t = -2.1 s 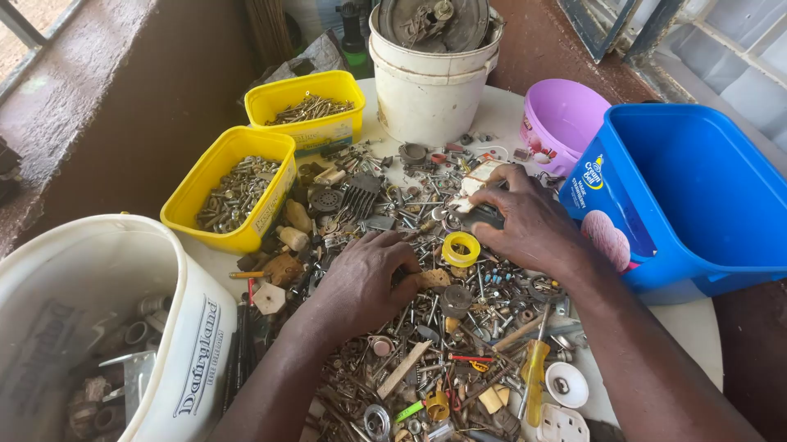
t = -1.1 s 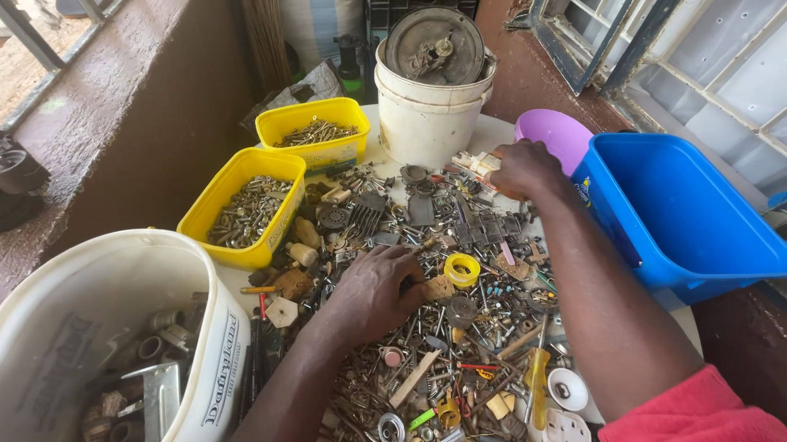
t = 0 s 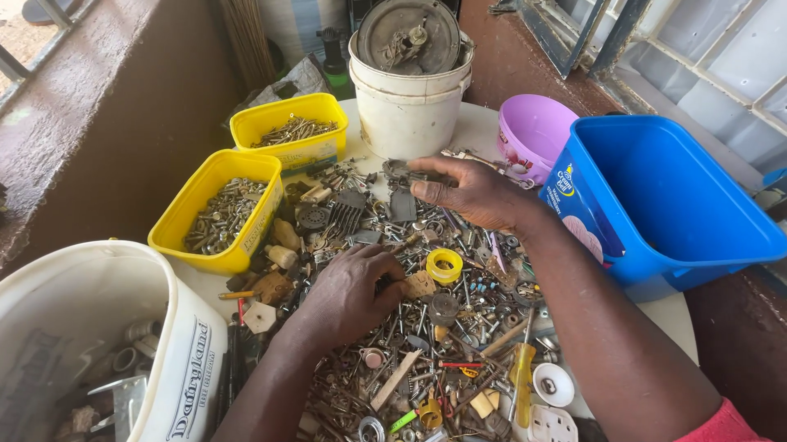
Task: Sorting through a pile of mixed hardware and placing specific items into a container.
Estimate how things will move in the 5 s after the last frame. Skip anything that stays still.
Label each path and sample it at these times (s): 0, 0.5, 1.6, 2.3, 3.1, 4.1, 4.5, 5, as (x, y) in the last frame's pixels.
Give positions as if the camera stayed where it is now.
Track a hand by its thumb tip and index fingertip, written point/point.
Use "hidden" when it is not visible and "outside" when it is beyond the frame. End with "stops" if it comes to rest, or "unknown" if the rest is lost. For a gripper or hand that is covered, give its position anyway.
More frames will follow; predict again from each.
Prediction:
dark gray ridged plastic plate: (437, 187) (352, 234) stops
yellow tape spool: (444, 265) (444, 265) (446, 269) (474, 230) (467, 207) stops
tan ribbed ceramic piece: (417, 285) (405, 275) (399, 270) (397, 266) stops
round dark gray cap: (443, 308) (443, 308) (443, 308) (443, 308) (443, 308) (486, 227) hidden hidden
left hand: (407, 286)/(398, 283) (392, 271)/(386, 277) (403, 288)/(399, 271) (394, 274)/(389, 269) (386, 271)/(387, 264) (383, 272)/(383, 267) (385, 275)/(387, 267) (390, 281)/(393, 280)
right hand: (415, 183)/(409, 164) (496, 210)/(472, 197) (476, 286)/(449, 257) (481, 296)/(476, 263) (454, 274)/(444, 266) (475, 241)/(476, 220) (463, 289)/(457, 289) (466, 244)/(457, 235)

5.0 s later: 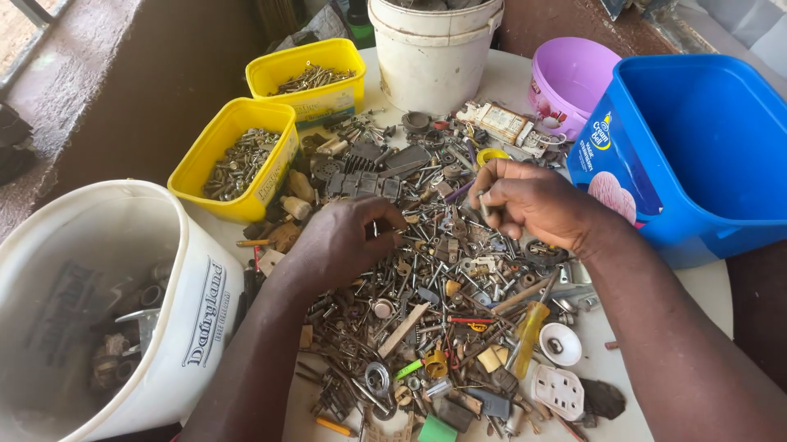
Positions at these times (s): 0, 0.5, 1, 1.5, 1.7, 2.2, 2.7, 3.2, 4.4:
tan ribbed ceramic piece: (403, 222) (401, 212) (404, 214) (395, 218) (388, 228) (404, 202) stops
left hand: (399, 233)/(402, 233) (401, 245)/(405, 231) (378, 220)/(396, 223) (379, 221)/(388, 221) (387, 234)/(394, 238) (406, 241)/(388, 240) (397, 223)/(388, 227) (384, 202)/(380, 210) (366, 188)/(370, 195)
right hand: (482, 198)/(473, 189) (447, 251)/(444, 243) (505, 191)/(492, 188) (495, 219)/(494, 213) (475, 233)/(462, 229) (482, 225)/(481, 229) (451, 239)/(445, 242) (456, 249)/(447, 242) (407, 326)/(394, 311)

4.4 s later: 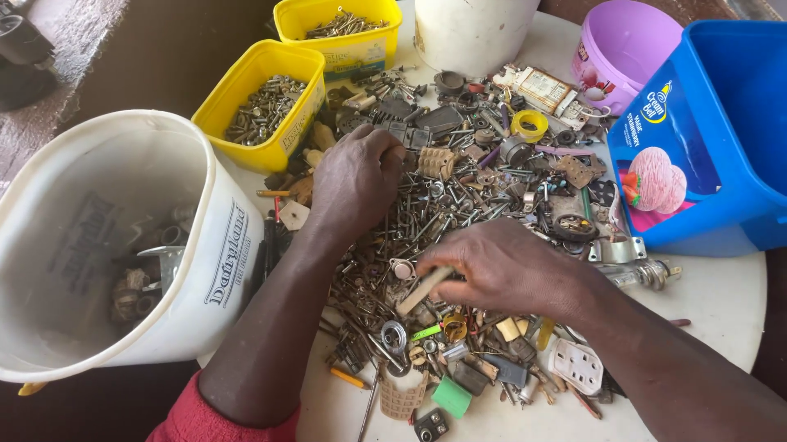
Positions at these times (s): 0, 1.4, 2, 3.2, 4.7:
flat wooden stick: (424, 289) (471, 199) stops
thin red stick: (499, 288) (499, 288) (499, 288) (485, 257) hidden
left hand: (400, 142)/(402, 151) (404, 145)/(406, 152) (404, 152)/(401, 165) (397, 145)/(399, 154) (375, 132)/(377, 141)
right hand: (431, 287)/(418, 271) (511, 163)/(484, 165) (728, 99)/(732, 109) (496, 236)/(478, 224) (419, 346)/(375, 357)

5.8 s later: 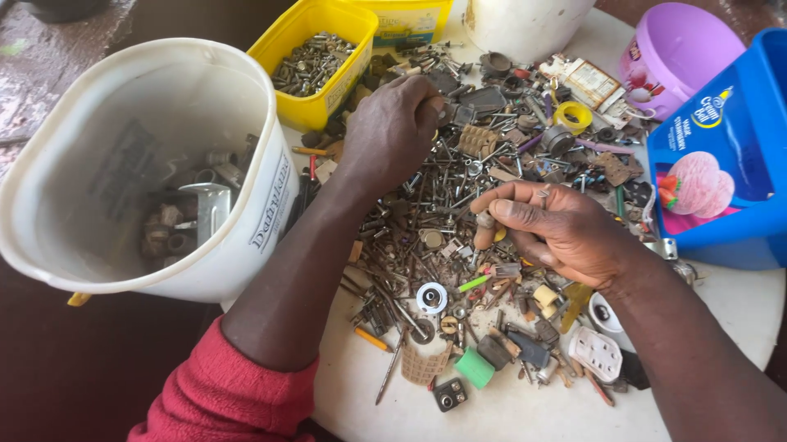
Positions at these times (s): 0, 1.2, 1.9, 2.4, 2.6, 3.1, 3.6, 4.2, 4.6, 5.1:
short metal socket fitting: (484, 222) (512, 227) (514, 230) (547, 216) (554, 242) (629, 212) (712, 179) hidden hidden hidden
left hand: (437, 99)/(432, 110) (434, 102)/(428, 114) (437, 105)/(431, 115) (439, 108)/(439, 118) (439, 110)/(439, 118) (440, 109)/(438, 119) (439, 114)/(436, 124) (472, 139)/(459, 147) (476, 149)/(472, 153) (475, 144)/(468, 154)
right hand: (498, 209)/(472, 212) (495, 240)/(476, 242) (495, 241)/(495, 245) (543, 210)/(537, 235) (537, 214)/(540, 235) (531, 311)/(529, 306) (646, 199)/(634, 202) outside (603, 213)/(601, 186) (589, 197)/(583, 192)

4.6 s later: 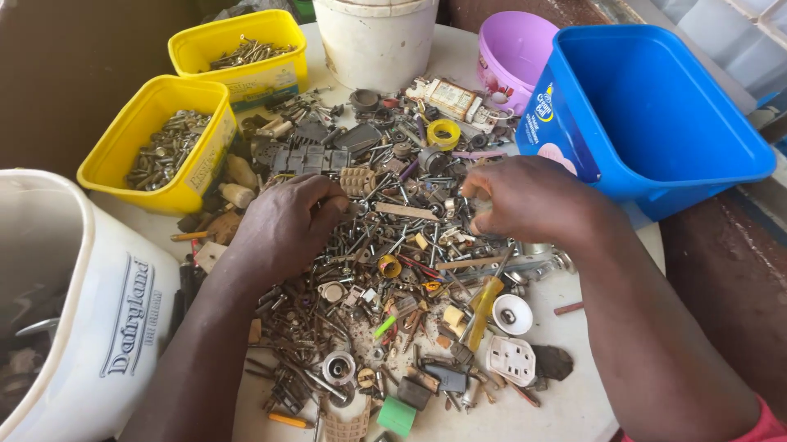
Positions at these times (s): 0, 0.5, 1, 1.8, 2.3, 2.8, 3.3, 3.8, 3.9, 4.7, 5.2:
small yellow cylindrical cap: (389, 266) (389, 266) (389, 266) (441, 230) (435, 256) hidden hidden hidden hidden hidden hidden
round silver metal knob: hidden hidden hidden hidden hidden hidden hidden hidden hidden (367, 241) (367, 223)
left hand: (343, 198)/(344, 200) (340, 194)/(341, 202) (341, 196)/(342, 203) (342, 201)/(340, 203) (337, 199)/(336, 202) (301, 189)/(321, 176) (383, 318)/(339, 270) (349, 358)/(347, 321) (316, 358)/(316, 332) (282, 301)/(284, 272) (265, 259)/(262, 236)
right hand: (479, 225)/(474, 198) (463, 213)/(461, 208) (456, 216)/(449, 209) (444, 246)/(421, 243) (423, 283)/(405, 259) (445, 201)/(420, 206) (403, 229)/(395, 216) (402, 231)/(395, 218) (403, 230)/(396, 220) (381, 250)/(369, 232) (376, 247)/(377, 215)

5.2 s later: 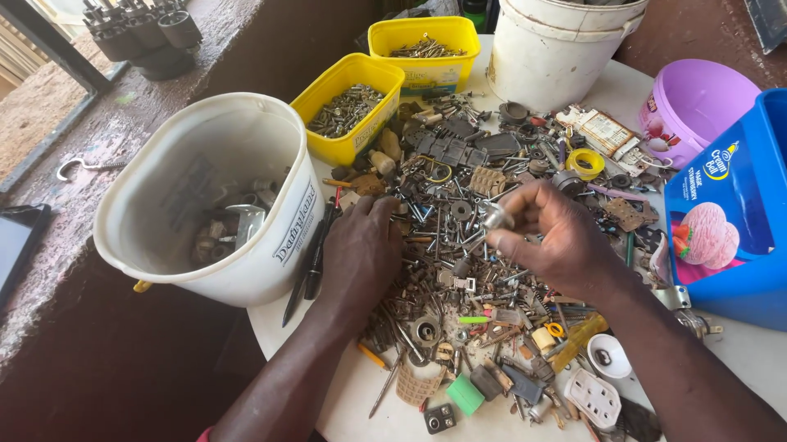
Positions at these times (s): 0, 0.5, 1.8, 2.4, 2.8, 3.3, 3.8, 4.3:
round silver metal knob: (496, 217) (499, 211) (492, 229) (494, 228) (497, 230) (524, 242) hidden hidden
left hand: (396, 220)/(398, 201) (398, 211)/(398, 202) (427, 256)/(442, 249) (420, 245)/(433, 231) (370, 215)/(377, 193) (434, 210)/(442, 180) (467, 182)/(470, 162) unknown
right hand: (496, 241)/(507, 214) (509, 230)/(501, 195) (495, 247)/(482, 217) (496, 250)/(483, 219) (497, 251)/(485, 218) (516, 247)/(499, 228) (523, 237)/(515, 238) (537, 203)/(534, 156)

